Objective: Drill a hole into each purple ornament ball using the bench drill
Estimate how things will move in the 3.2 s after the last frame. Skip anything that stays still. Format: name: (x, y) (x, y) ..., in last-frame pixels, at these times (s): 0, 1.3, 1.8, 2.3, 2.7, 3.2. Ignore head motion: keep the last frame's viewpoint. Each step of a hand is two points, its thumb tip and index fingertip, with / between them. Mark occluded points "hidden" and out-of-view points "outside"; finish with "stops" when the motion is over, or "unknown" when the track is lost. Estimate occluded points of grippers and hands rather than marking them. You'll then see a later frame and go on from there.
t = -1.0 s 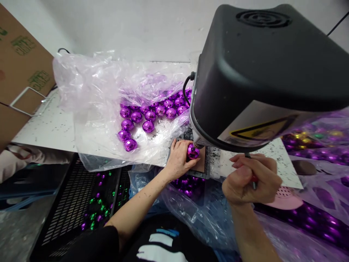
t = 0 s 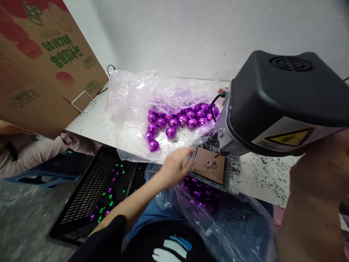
drill feed lever with red grip: hidden outside outside outside (313, 180) (283, 188)
purple ornament ball: (171, 132) (206, 159) (211, 161) stops
left hand: (194, 160)/(197, 151) (210, 165)/(208, 153) (213, 166)/(214, 155) (217, 165)/(213, 156) stops
right hand: outside/(312, 132) outside/(312, 121) outside/(309, 120) outside/(310, 126) (282, 164)/(290, 166) (268, 177)/(264, 170)

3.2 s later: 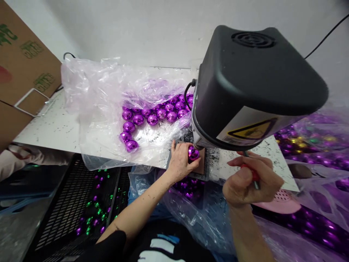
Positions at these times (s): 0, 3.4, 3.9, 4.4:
drill feed lever with red grip: (252, 175) hidden hidden (313, 95)
purple ornament ball: (131, 146) (183, 155) (186, 151) (192, 152)
left hand: (197, 157)/(194, 147) (189, 156)/(186, 150) (191, 153)/(188, 143) (198, 156)/(193, 147)

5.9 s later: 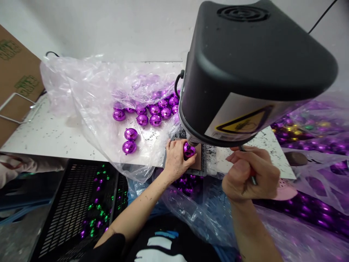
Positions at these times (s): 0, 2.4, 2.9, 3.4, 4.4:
drill feed lever with red grip: (251, 175) hidden hidden (311, 87) (252, 171)
purple ornament ball: (129, 147) (169, 151) (185, 150) (188, 150) (189, 150)
left hand: (193, 153)/(189, 144) (170, 145)/(172, 143) (190, 153)/(186, 142) (193, 153)/(189, 143) (193, 154)/(188, 144)

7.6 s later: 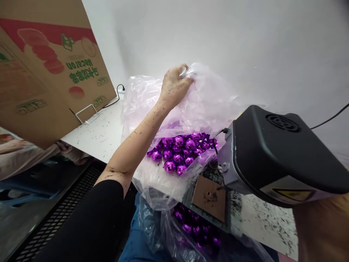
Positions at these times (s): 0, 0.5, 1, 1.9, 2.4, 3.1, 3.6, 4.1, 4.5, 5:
translucent pink plastic bag: (172, 113) (164, 125) (160, 127) (156, 126) stops
purple ornament ball: hidden hidden hidden hidden hidden hidden (199, 193) (202, 186) (211, 192) (212, 191)
left hand: (183, 74)/(186, 80) (174, 103)/(174, 104) (175, 117)/(174, 108) (184, 132)/(188, 130) (182, 132)/(180, 128) (185, 158)/(188, 149) (199, 191)/(198, 181) (208, 192)/(203, 178) (215, 199)/(213, 182) (220, 202)/(214, 185)

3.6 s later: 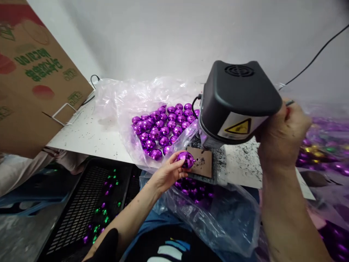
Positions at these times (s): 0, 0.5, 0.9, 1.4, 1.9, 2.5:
drill feed lever with red grip: (285, 108) (286, 110) (285, 109) (289, 108) (278, 160) (258, 175)
purple ornament ball: (185, 160) (190, 156) (199, 158) stops
left hand: (183, 158)/(184, 151) (195, 159)/(190, 149) (203, 163)/(200, 150) (207, 164)/(201, 152) (204, 163)/(201, 152) (205, 163)/(201, 152)
right hand: (275, 96)/(261, 113) (277, 96)/(265, 114) (279, 97)/(262, 113) (278, 94)/(266, 111) (259, 151)/(256, 148) (240, 160)/(239, 164)

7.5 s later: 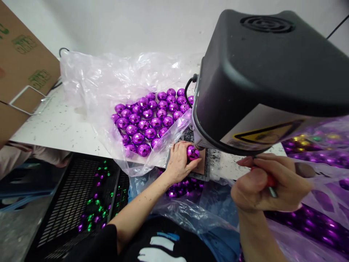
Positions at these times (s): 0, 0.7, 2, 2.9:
drill feed lever with red grip: (268, 182) (260, 181) hidden (334, 93)
purple ornament ball: hidden hidden (157, 126) (182, 150)
left hand: (197, 157)/(194, 146) (198, 157)/(193, 146) (164, 132)/(167, 128) (187, 151)/(186, 144)
right hand: (253, 162)/(246, 161) (248, 166)/(236, 165) (329, 75)/(295, 112) outside/(281, 103)

